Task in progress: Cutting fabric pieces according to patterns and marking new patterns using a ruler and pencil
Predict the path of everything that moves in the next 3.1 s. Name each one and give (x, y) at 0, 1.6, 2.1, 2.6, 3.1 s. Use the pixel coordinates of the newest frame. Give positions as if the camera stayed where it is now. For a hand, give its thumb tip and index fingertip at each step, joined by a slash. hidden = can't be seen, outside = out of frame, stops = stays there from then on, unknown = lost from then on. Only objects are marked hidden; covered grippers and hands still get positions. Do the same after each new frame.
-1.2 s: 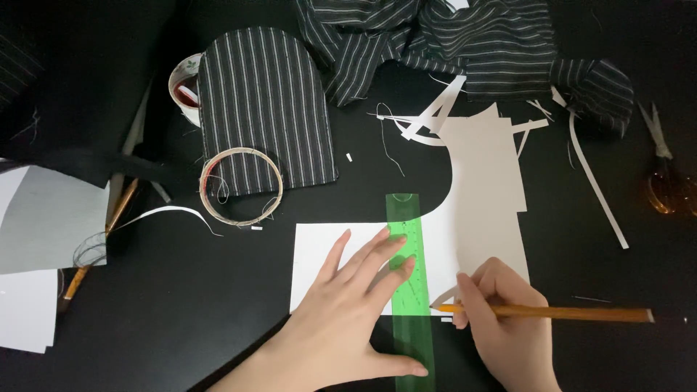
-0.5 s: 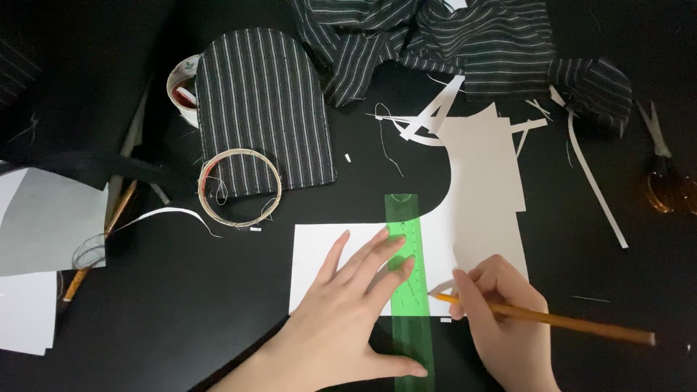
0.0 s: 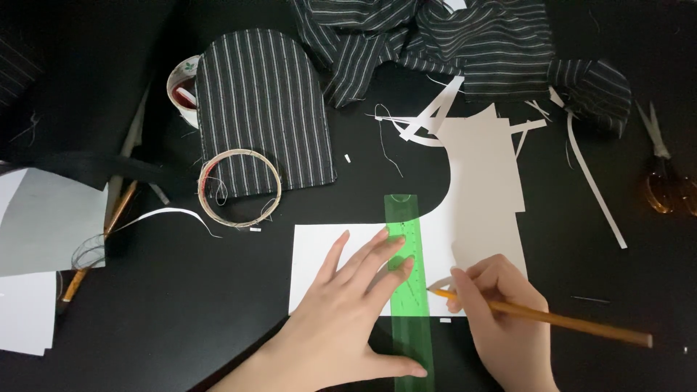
green transparent ruler: (408, 294) (370, 283) (358, 278) (372, 366) (389, 310)
orange pencil: (540, 316) (443, 303) (445, 314) (449, 334) (428, 304)
white paper sheet with curved cutout: (457, 245) (431, 226) (422, 237) stops
left hand: (425, 378)/(413, 265) (364, 334)/(345, 268) (321, 348)/(345, 330) (312, 370)/(322, 354) (273, 344)/(252, 302)
right hand: (458, 275)/(469, 308) (502, 316)/(499, 308) unknown

